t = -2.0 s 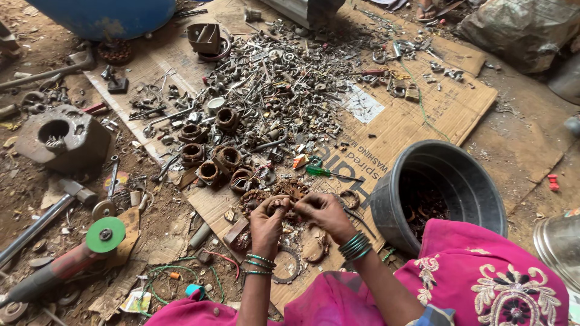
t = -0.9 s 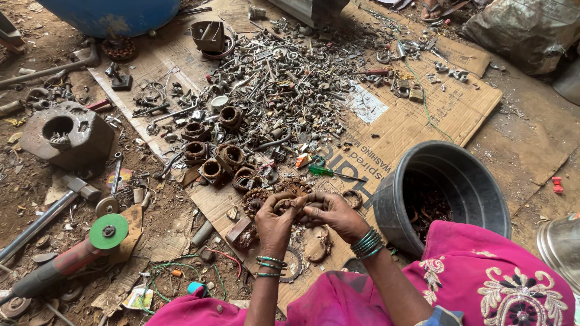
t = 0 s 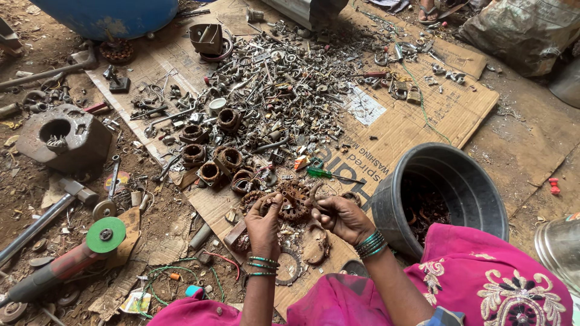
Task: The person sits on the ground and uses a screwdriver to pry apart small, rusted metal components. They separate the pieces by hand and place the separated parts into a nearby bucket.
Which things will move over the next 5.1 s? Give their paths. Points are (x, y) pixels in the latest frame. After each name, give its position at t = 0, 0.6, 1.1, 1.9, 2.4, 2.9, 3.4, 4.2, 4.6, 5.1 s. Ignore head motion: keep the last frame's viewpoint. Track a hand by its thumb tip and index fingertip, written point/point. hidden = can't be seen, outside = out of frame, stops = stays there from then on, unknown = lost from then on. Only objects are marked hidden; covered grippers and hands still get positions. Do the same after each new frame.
green-handled screwdriver: (333, 176) (333, 176) (333, 176) (333, 176) (329, 170) (328, 180) (326, 178) (345, 187) (341, 228) (344, 228)
small rusty wire coil piece: (268, 205) (295, 208) (294, 206) (282, 199) (290, 194) (293, 188) (290, 192) (289, 202) (294, 203) (296, 205)
left hand: (279, 194)/(276, 191) (302, 207)/(301, 194) (301, 205)/(300, 199) (291, 194)/(292, 191) (289, 194)/(295, 191) (289, 192)/(296, 188) (283, 196)/(290, 191) (288, 192)/(294, 191) (299, 200)/(300, 197) (300, 206)/(302, 199)
right hand: (317, 196)/(305, 197) (303, 201)/(292, 207) (306, 199)/(300, 194) (342, 176)/(346, 168) (307, 170)/(310, 147) (313, 167)/(328, 163) (306, 178)/(317, 168) (354, 205)/(347, 190) (361, 250)/(352, 228) (361, 248)/(354, 228)

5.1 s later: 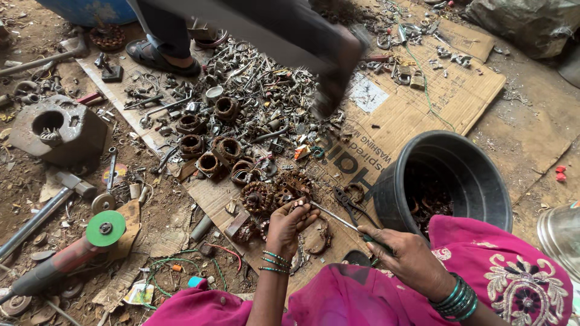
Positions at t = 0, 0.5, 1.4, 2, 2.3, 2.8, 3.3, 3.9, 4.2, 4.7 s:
green-handled screwdriver: (352, 227) (346, 232) (348, 228) (342, 233) (381, 205) (384, 195) (368, 201) (365, 205) (371, 205) (431, 180)
small rusty wire coil piece: (302, 204) (300, 205) (334, 223) (335, 217) (345, 214) (319, 213) (328, 212) (328, 212) (325, 210) (314, 204)
left hand: (306, 205)/(307, 198) (322, 219)/(319, 209) (342, 225)/(343, 223) (339, 218)/(342, 218) (345, 219)/(350, 211) (329, 215)/(328, 204) (327, 211)/(329, 203) (326, 210)/(329, 205) (319, 204)/(330, 205) (296, 198)/(322, 197)
right hand: (368, 247)/(361, 227) (358, 246)/(352, 231) (356, 229)/(350, 216) (355, 219)/(352, 211) (365, 196)/(363, 196) (364, 193)/(354, 190) (348, 220)/(342, 211) (345, 222)/(342, 209) (348, 219)/(345, 208) (405, 181)/(412, 172)

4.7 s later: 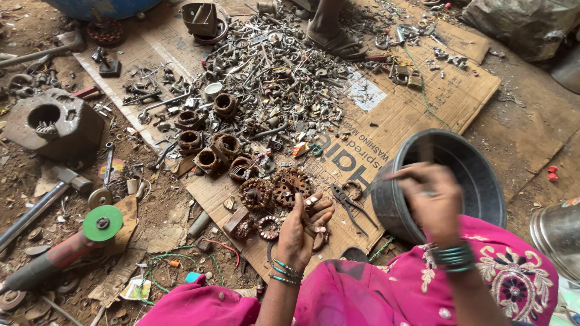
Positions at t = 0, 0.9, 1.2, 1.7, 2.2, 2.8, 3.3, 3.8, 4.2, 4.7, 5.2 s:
green-handled screwdriver: (428, 179) (345, 202) (329, 187) (327, 186) (324, 191) (327, 199) (318, 188) (328, 194) (324, 202) (321, 196) (337, 194)
small rusty wire coil piece: (313, 202) (321, 199) (296, 185) (300, 190) (301, 191) (302, 192) (298, 200) (306, 199) (270, 192) (294, 198) (309, 208)
left hand: (295, 196)/(320, 195) (314, 195)/(325, 194) (292, 192)/(297, 188) (301, 201)/(294, 184) (300, 201)/(295, 188) (303, 210)/(299, 189) (298, 205)/(291, 188) (300, 205)/(305, 193) (274, 190)/(266, 180) (294, 197)/(291, 190) (310, 209)/(312, 203)
right hand: (402, 180)/(409, 171) (324, 208)/(322, 199) (308, 189)/(304, 180) (309, 190)/(305, 185) (306, 190)/(304, 193) (310, 194)/(306, 195) (309, 199)/(306, 182) (311, 194)/(313, 191) (303, 203)/(304, 202) (308, 202)/(309, 185) (317, 201)/(316, 201)

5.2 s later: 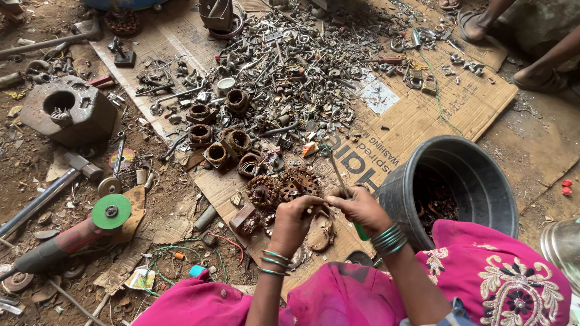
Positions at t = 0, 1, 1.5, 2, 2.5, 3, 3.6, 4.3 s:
green-handled screwdriver: (347, 193) (337, 202) (366, 179) (375, 180) (347, 196) stops
small rusty wire coil piece: (319, 205) (306, 196) (321, 205) (312, 202) (318, 194) (314, 195) (315, 203) (320, 195)
left hand: (321, 205)/(323, 200) (303, 192)/(302, 187) (322, 209)/(323, 201) (314, 205)/(315, 190) (314, 198)/(312, 190) (309, 196)/(312, 193) (257, 190)/(254, 192) (312, 196)/(310, 183)
right hand: (327, 198)/(325, 199) (320, 201)/(319, 197) (349, 182)/(350, 181) (355, 184)/(355, 174) (327, 202)/(324, 200) (324, 206)/(322, 195) (329, 206)/(324, 197) (336, 200)/(331, 207)

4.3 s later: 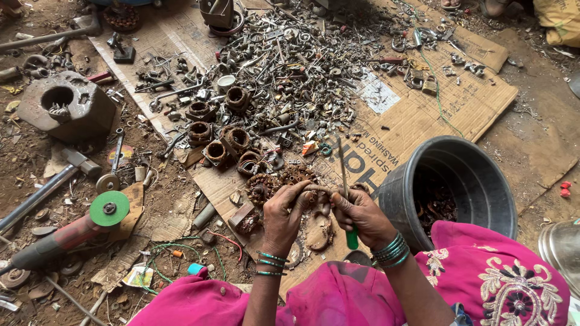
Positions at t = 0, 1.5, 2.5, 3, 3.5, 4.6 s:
green-handled screwdriver: (346, 193) (354, 187) (349, 192) (345, 199) (334, 209) (370, 196)
small rusty wire coil piece: (319, 191) (324, 195) (323, 198) (310, 189) (290, 193) (283, 182)
left hand: (310, 192)/(309, 179) (324, 207)/(319, 194) (319, 202)/(318, 199) (298, 189)/(303, 181) (281, 184)/(290, 187) (281, 182)/(281, 178)
right hand: (335, 196)/(330, 203) (334, 198)/(332, 187) (329, 199)/(331, 187) (326, 202)/(326, 189) (344, 229)/(336, 206) (351, 198)/(351, 193)

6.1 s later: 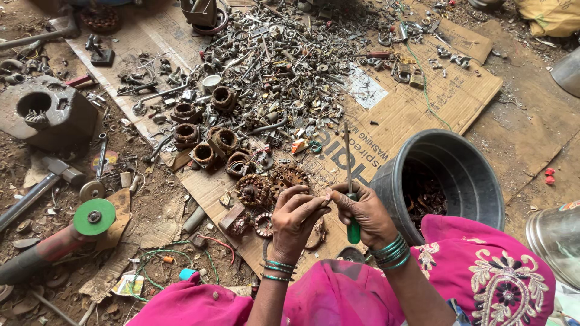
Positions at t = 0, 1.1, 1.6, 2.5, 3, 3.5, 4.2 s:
green-handled screwdriver: (350, 184) (327, 199) (324, 184) (339, 213) (314, 211) (313, 197) (359, 184)
small rusty wire coil piece: (322, 197) (302, 193) (310, 193) (273, 191) (293, 201) (291, 196) hidden
left hand: (327, 210)/(324, 197) (298, 189)/(302, 181) (307, 192)/(310, 186) (273, 179)/(267, 178) (288, 195)/(286, 187) (285, 189)/(282, 187) (287, 205)/(285, 205)
right hand: (338, 195)/(335, 191) (308, 209)/(310, 198) (311, 195)/(310, 185) (323, 210)/(325, 210) (297, 190)/(289, 201) (300, 197)/(294, 196) (346, 169)/(348, 164)

